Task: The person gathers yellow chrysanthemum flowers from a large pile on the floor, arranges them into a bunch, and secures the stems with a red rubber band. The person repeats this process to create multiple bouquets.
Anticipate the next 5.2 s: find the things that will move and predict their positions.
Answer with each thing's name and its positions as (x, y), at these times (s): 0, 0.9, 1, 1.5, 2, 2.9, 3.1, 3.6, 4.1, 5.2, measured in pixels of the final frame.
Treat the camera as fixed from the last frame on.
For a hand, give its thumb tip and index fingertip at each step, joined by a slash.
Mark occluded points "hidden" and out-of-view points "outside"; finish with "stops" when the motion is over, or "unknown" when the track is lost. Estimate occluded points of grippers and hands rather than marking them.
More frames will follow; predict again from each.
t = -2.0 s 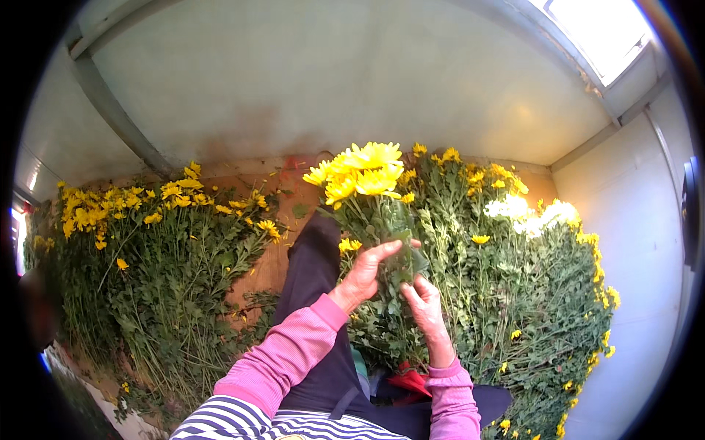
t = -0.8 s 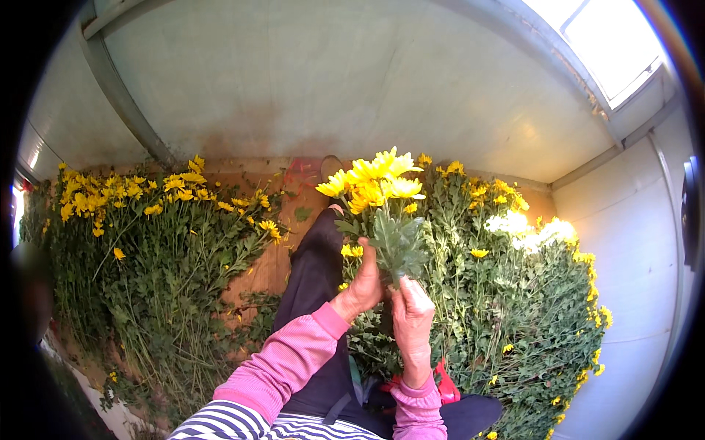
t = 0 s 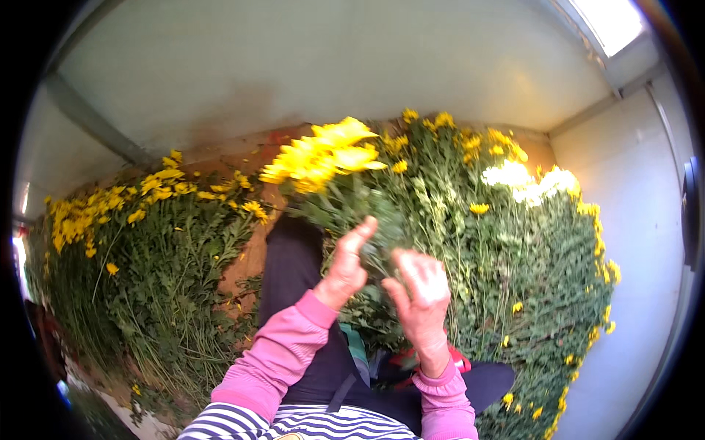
bunch of yellow chrysanthemums: (355, 220) (331, 208) (336, 209) (356, 210) (339, 214) (361, 205) (356, 211) (216, 125) hidden (361, 337)
left hand: (368, 219)/(382, 220) (342, 209)/(356, 213) (345, 207)/(360, 210) (374, 222)/(370, 206) (345, 221)/(346, 237) (373, 240)/(378, 218) (375, 244)/(383, 228) (92, 86)/(109, 79) unknown
right hand: (384, 281)/(398, 253) (432, 226)/(429, 221) (439, 228)/(433, 223) (392, 272)/(389, 264) (471, 255)/(480, 252) (400, 260)/(399, 244) (392, 266)/(388, 246) (492, 303)/(500, 289) (369, 346)/(389, 309) (487, 361)/(483, 321)

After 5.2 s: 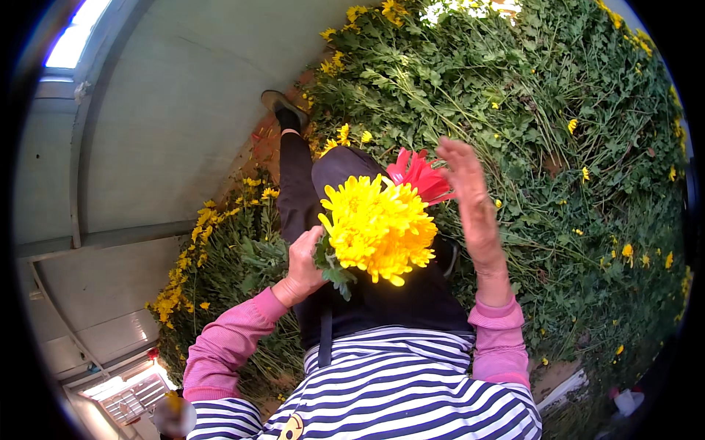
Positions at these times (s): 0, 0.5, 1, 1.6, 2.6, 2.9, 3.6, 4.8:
bunch of yellow chrysanthemums: (358, 240) (316, 243) (324, 242) (338, 256) (367, 236) (298, 187) (286, 195) (170, 238)
red plastic tie strip: hidden hidden hidden hidden hidden hidden (438, 192) (253, 184)
left hand: (345, 258)/(333, 232) (358, 245)/(347, 211) (324, 261)/(327, 210) (324, 263)/(319, 251) (352, 273)/(339, 257) (312, 229)/(312, 210) (296, 231)/(300, 213) (201, 264)/(206, 253)
right hand: (469, 200)/(446, 149) (343, 288)/(305, 234) (359, 230)/(343, 215) (326, 304)/(314, 268) (338, 261)/(332, 233) (318, 320)/(294, 304) (458, 202)/(462, 195) (238, 154)/(245, 159)

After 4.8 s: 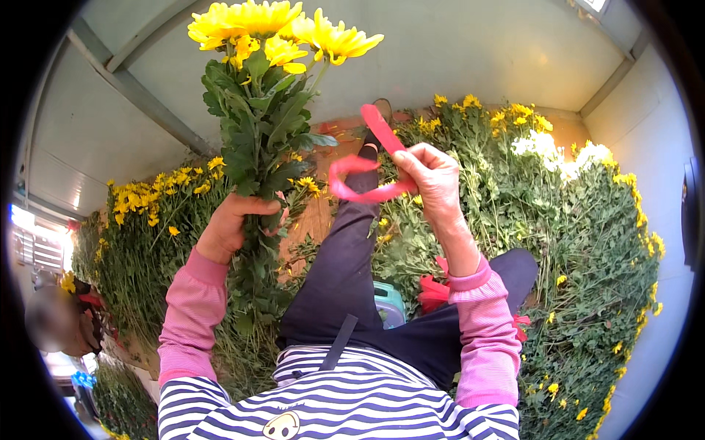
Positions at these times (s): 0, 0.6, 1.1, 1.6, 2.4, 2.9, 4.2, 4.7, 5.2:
bunch of yellow chrysanthemums: (259, 154) (291, 174) (275, 168) (242, 171) (380, 178) (355, 257) (354, 271) stops
red plastic tie strip: (391, 181) (375, 194) (316, 205) (307, 201) (358, 239) (387, 259) (395, 265) (400, 250) (379, 266)
left hand: (273, 203)/(281, 197) (314, 201)/(329, 185) (292, 188)/(297, 177) (259, 178)/(262, 167) (367, 212)/(380, 199) (390, 261)/(396, 245) (387, 264)/(395, 257) (389, 242)/(395, 253) (387, 262)/(390, 255)
right hand: (402, 152)/(400, 159) (400, 174)/(396, 179) (344, 238)/(338, 234) (391, 241)/(384, 246) (383, 212)/(384, 215) (399, 242)/(398, 243) (417, 242)/(420, 217) (408, 245)/(431, 212) (394, 257)/(409, 212)

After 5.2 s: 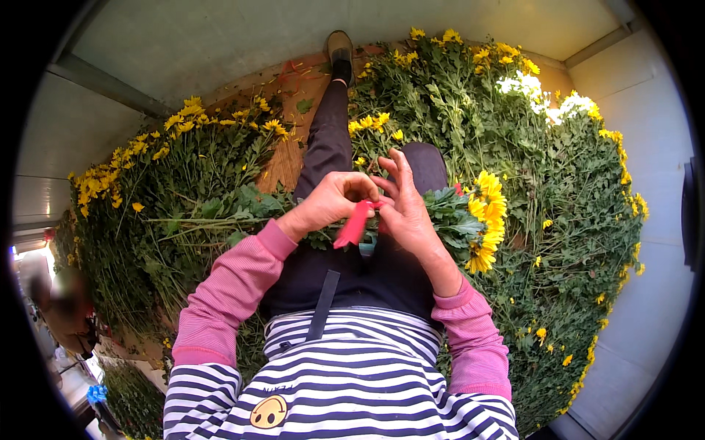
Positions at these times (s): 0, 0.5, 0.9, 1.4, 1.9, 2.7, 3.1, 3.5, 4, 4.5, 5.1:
bunch of yellow chrysanthemums: (342, 222) (342, 222) (342, 222) (342, 222) (342, 222) (342, 222) (342, 222) (342, 222) (359, 209) (477, 219) (578, 376)
red plastic tie strip: (363, 214) (367, 204) (377, 205) (370, 197) (386, 206) (371, 215) (369, 214) (370, 224) (442, 190) (572, 232) (588, 387)
left hand: (373, 209)/(376, 201) (373, 195)/(364, 192) (375, 204)/(370, 203) (379, 181)/(372, 199) (391, 224)/(394, 220) (371, 213)/(376, 205) (375, 204)/(372, 198) (356, 245)/(352, 241) (423, 205)/(423, 198) (332, 192)/(342, 161) (374, 120)/(376, 114)
right hand: (380, 203)/(395, 151) (386, 190)/(379, 179) (404, 203)/(394, 207) (384, 249)/(387, 247) (389, 212)/(386, 198) (385, 219)/(388, 210) (388, 208)/(390, 204) (396, 193)/(403, 189) (449, 205)/(416, 183) (585, 240)/(566, 215) (574, 349)/(572, 343)

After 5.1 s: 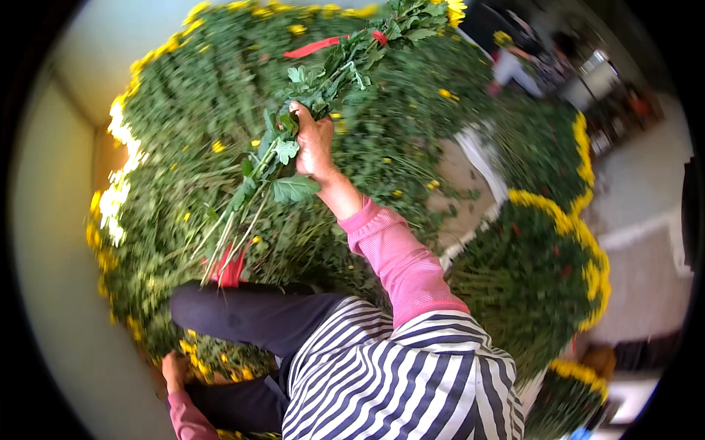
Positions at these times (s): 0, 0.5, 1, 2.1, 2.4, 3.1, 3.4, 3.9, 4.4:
bunch of yellow chrysanthemums: (314, 99) (535, 231) (552, 280) hidden hidden hidden hidden hidden hidden
red plastic tie strip: (352, 41) (553, 206) (570, 273) hidden hidden hidden hidden hidden hidden
handful of leafy chrysanthemum stems: hidden hidden hidden hidden hidden (242, 319) (198, 283) (204, 295) (208, 305)
left hand: (187, 360)/(183, 358) (193, 314)/(189, 313) (189, 312)/(185, 312) (190, 325)/(187, 330) (249, 339)/(242, 332) (284, 342)/(276, 334) (272, 341)/(266, 334) (266, 341)/(265, 333) (274, 342)/(274, 336)
right hand: (295, 105)/(292, 107) (500, 229)/(507, 226) (531, 283)/(539, 289) (500, 315)/(508, 316) (397, 180)/(394, 173) (258, 292)/(236, 299) (216, 271)/(196, 267) (219, 284)/(219, 281) (274, 305)/(268, 299)

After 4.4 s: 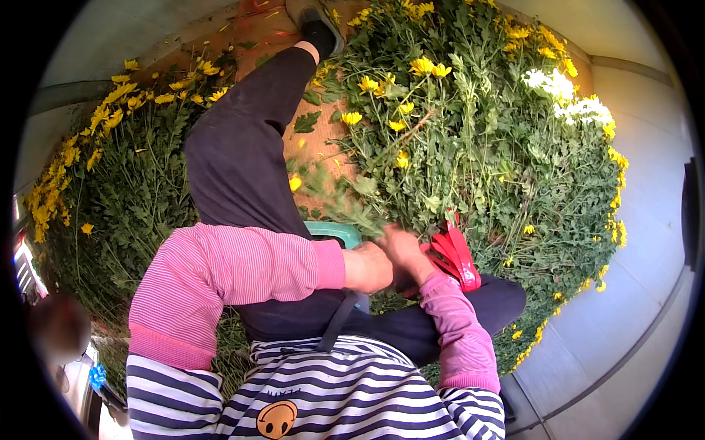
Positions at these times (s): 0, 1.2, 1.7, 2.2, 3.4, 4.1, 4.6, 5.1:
small bunch of yellow chrysanthemums: hidden (401, 199) (417, 262) (460, 245) (316, 162) (309, 203) (310, 187) (338, 203)
single yellow chrysanthemum stem: hidden hidden (472, 152) (550, 243) hidden hidden hidden hidden
left hand: (369, 284)/(372, 279) (420, 215)/(407, 217) (447, 277)/(448, 267) (488, 232)/(479, 247) (308, 107)/(324, 128) (295, 156)/(319, 192) (306, 155)/(332, 148) (345, 176)/(352, 170)
right hand: (379, 241)/(385, 229) (397, 157)/(386, 154) (480, 164)/(460, 161) (592, 247)/(594, 245) (392, 193)/(392, 195) (367, 201)/(374, 197) (374, 267)/(376, 256) (390, 188)/(401, 182)

